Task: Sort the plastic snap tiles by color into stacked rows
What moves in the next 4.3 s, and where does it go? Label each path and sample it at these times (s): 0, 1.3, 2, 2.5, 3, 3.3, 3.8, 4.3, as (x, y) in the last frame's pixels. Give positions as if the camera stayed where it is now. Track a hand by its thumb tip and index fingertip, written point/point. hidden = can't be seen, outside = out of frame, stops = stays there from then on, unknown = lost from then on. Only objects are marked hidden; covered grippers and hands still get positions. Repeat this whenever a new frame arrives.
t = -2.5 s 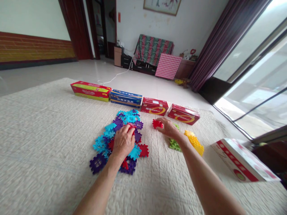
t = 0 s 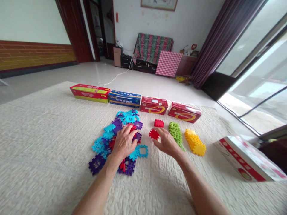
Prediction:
red snap tile: (154, 134) (159, 123) (159, 123) hidden hidden hidden hidden hidden
red snap tile: hidden (137, 133) (142, 135) (159, 121) stops
red snap tile: hidden hidden (132, 127) (132, 127) (132, 127) (132, 128) (133, 133) (128, 132)
left hand: (136, 138)/(138, 131) (139, 134)/(140, 124) (141, 131)/(143, 137) (144, 137)/(145, 134) (129, 128)/(132, 125) (128, 131)/(129, 126) (127, 132)/(131, 132) (120, 128)/(124, 125)
right hand: (154, 139)/(152, 130) (144, 141)/(143, 129) (141, 140)/(141, 129) (161, 125)/(160, 116) (159, 125)/(157, 118) (141, 151)/(141, 135) (136, 154)/(135, 139) (133, 138)/(131, 131)

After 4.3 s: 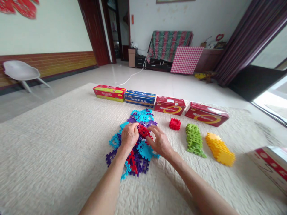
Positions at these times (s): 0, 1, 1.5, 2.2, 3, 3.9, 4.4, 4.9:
red snap tile: (143, 131) (144, 130) (146, 131) (173, 125) (175, 124) (175, 124) (175, 124) hidden
red snap tile: hidden hidden hidden (150, 139) (150, 139) (155, 134) (164, 140) (174, 128)
right hand: (148, 137)/(146, 130) (145, 135)/(144, 127) (146, 137)/(145, 128) (174, 131)/(172, 120) (163, 138)/(160, 133) (161, 134)/(160, 136) (167, 145)/(163, 137) (175, 134)/(174, 124)

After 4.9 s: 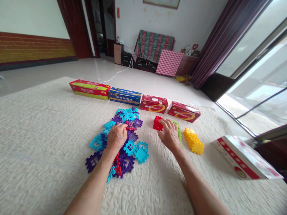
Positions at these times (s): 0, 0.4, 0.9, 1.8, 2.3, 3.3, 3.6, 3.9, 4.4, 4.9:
solid red snap tile: hidden hidden (117, 142) (116, 145) (118, 140) (113, 136) (112, 136) (112, 136) (107, 134) (129, 139)
left hand: (124, 127)/(128, 126) (124, 127)/(128, 126) (118, 124)/(122, 121) (114, 147)/(121, 141) (113, 143)/(119, 138) (110, 139)/(114, 133) (109, 139)/(113, 134) (109, 139)/(113, 133) (103, 138)/(107, 133) (124, 140)/(126, 135)
right hand: (159, 131)/(158, 122) (158, 131)/(158, 122) (146, 141)/(143, 135) (118, 178)/(113, 165) (115, 175)/(113, 171) (112, 171)/(110, 162) (112, 167)/(111, 161) (114, 165)/(110, 157) (113, 167)/(109, 156) (132, 152)/(137, 140)

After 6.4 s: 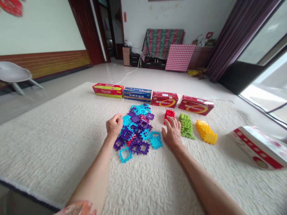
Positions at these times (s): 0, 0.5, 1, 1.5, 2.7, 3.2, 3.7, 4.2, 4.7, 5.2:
red snap tile: hidden hidden (130, 122) (130, 121) (151, 123) (154, 127) (166, 122) (168, 122) (170, 121) (170, 121)
left hand: (121, 118)/(122, 115) (130, 126)/(133, 123) (124, 122)/(127, 120) (130, 121)/(129, 121) (147, 125)/(148, 125) (146, 126)/(148, 126) (145, 125)/(147, 125) (138, 120)/(140, 121) (132, 132)/(135, 127) (131, 126)/(133, 124)
right hand: (164, 128)/(163, 119) (157, 130)/(154, 129) (157, 129)/(154, 130) (157, 130)/(154, 130) (160, 128)/(159, 124) (153, 130)/(154, 125) (165, 126)/(164, 117) (168, 127)/(166, 117) (153, 132)/(150, 132) (147, 137)/(143, 131)

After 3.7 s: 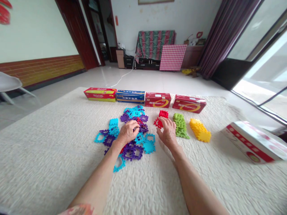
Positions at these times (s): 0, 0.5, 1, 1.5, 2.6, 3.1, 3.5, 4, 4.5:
red snap tile: (123, 146) (123, 146) (123, 146) (123, 146) (122, 146) (143, 125) (158, 131) (154, 134) (156, 133)
left hand: (138, 127)/(140, 128) (131, 123)/(133, 124) (125, 136)/(128, 130) (124, 130)/(126, 127) (127, 136)/(127, 139) (145, 125)/(145, 125) (150, 126)/(152, 124) (148, 130)/(151, 130) (148, 131)/(151, 130)
right hand: (158, 128)/(157, 119) (162, 128)/(159, 118) (145, 135)/(143, 135) (140, 141)/(136, 134) (144, 134)/(143, 128) (159, 128)/(155, 124) (164, 133)/(161, 127) (155, 137)/(152, 134) (158, 134)/(155, 130)

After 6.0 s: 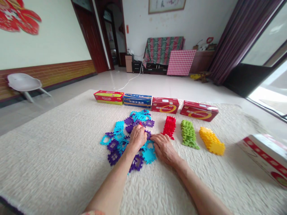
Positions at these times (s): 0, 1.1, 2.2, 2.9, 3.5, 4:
red snap tile: (139, 125) (151, 134) (153, 137) (167, 135) stops
left hand: (145, 132)/(146, 130) (148, 133)/(153, 127) (150, 135)/(156, 135) (153, 135)/(159, 133) (152, 139)/(157, 137) (146, 142)/(149, 143)
right hand: (154, 144)/(149, 140) (156, 139)/(153, 136) (157, 139)/(155, 137) (172, 139)/(170, 135) (162, 144)/(159, 140) (149, 154)/(148, 144)

